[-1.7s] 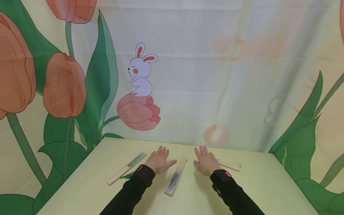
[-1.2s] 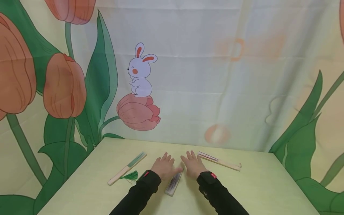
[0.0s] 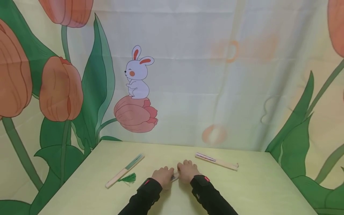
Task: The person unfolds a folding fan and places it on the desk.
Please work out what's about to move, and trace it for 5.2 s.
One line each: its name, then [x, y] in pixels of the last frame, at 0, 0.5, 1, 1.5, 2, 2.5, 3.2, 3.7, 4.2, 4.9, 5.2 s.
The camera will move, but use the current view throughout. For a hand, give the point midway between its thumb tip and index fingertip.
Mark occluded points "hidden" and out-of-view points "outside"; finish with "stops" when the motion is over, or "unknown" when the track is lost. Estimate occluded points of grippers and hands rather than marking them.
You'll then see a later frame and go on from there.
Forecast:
folding fan with birds and pink blossoms: [175, 176] [176, 179] [181, 179] [188, 167] [187, 161] [187, 160] [185, 165] [187, 167] [186, 165] [187, 160] [187, 159]
left hand: [170, 176] [168, 179] [176, 176] [178, 157] [183, 158] [185, 156] [182, 163] [184, 163] [183, 161] [182, 158] [182, 158]
right hand: [179, 170] [182, 177] [187, 180] [191, 173] [188, 169] [186, 167] [184, 169] [186, 169] [186, 167] [188, 161] [189, 161]

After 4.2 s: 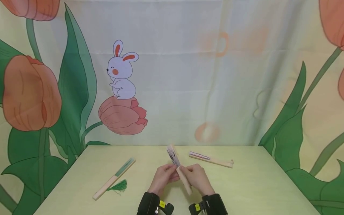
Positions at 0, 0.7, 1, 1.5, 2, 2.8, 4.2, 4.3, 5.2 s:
folding fan with birds and pink blossoms: [180, 169] [180, 164] [180, 163] [182, 160] [183, 161] [185, 159] [184, 155] [184, 155] [186, 152]
left hand: [177, 163] [176, 160] [176, 160] [175, 160] [175, 160] [173, 160] [168, 157] stops
right hand: [180, 169] [181, 163] [182, 163] [187, 162] [189, 162] [194, 163] [198, 161] [199, 161] [201, 158]

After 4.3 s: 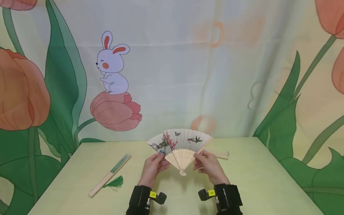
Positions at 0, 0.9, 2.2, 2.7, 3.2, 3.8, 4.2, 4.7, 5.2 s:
folding fan with birds and pink blossoms: [181, 150] [182, 147] [183, 143] [184, 142] [185, 140] [185, 139] [186, 138] [187, 139] [196, 144]
left hand: [164, 152] [163, 152] [162, 151] [163, 151] [163, 151] [162, 150] [163, 150] [164, 151] [175, 153]
right hand: [195, 155] [197, 152] [200, 149] [202, 148] [203, 148] [203, 147] [203, 148] [204, 148] [215, 150]

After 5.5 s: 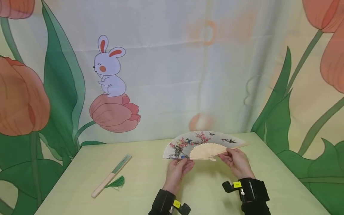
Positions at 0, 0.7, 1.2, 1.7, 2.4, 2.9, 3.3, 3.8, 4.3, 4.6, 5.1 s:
folding fan with birds and pink blossoms: [206, 145] [234, 148] [249, 153] [251, 160] [250, 162] [251, 162] [248, 163] stops
left hand: [186, 156] [210, 147] [224, 148] [231, 152] [231, 155] [231, 155] [225, 154] [213, 148] [204, 146] [204, 146] [199, 149]
right hand: [225, 147] [249, 156] [256, 159] [254, 166] [253, 171] [248, 169] [237, 161] [220, 149] [206, 152] [203, 150] [209, 152]

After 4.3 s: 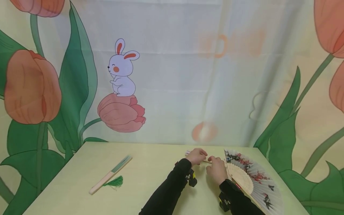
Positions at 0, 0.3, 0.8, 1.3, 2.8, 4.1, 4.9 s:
white folding fan with red blossoms: [206, 160] [204, 158] [207, 158] [205, 162] [175, 160] [161, 151] [165, 152]
left hand: [205, 155] [205, 155] [199, 158] [196, 158] [170, 144] [169, 153] [170, 155]
right hand: [207, 161] [204, 159] [210, 161] [206, 162] [175, 159] [170, 157] [173, 158]

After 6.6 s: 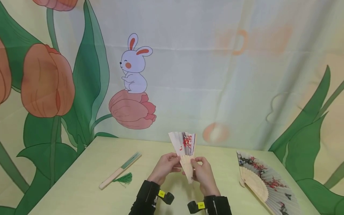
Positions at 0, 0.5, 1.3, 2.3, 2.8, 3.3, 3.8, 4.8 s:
white folding fan with red blossoms: [186, 156] [186, 155] [187, 154] [188, 152] [190, 150] [191, 148] [191, 148] [190, 146]
left hand: [181, 155] [181, 155] [180, 154] [178, 154] [176, 153] [175, 152] [174, 152] [171, 150]
right hand: [192, 157] [192, 157] [194, 157] [197, 156] [200, 155] [203, 155] [204, 156] [207, 154]

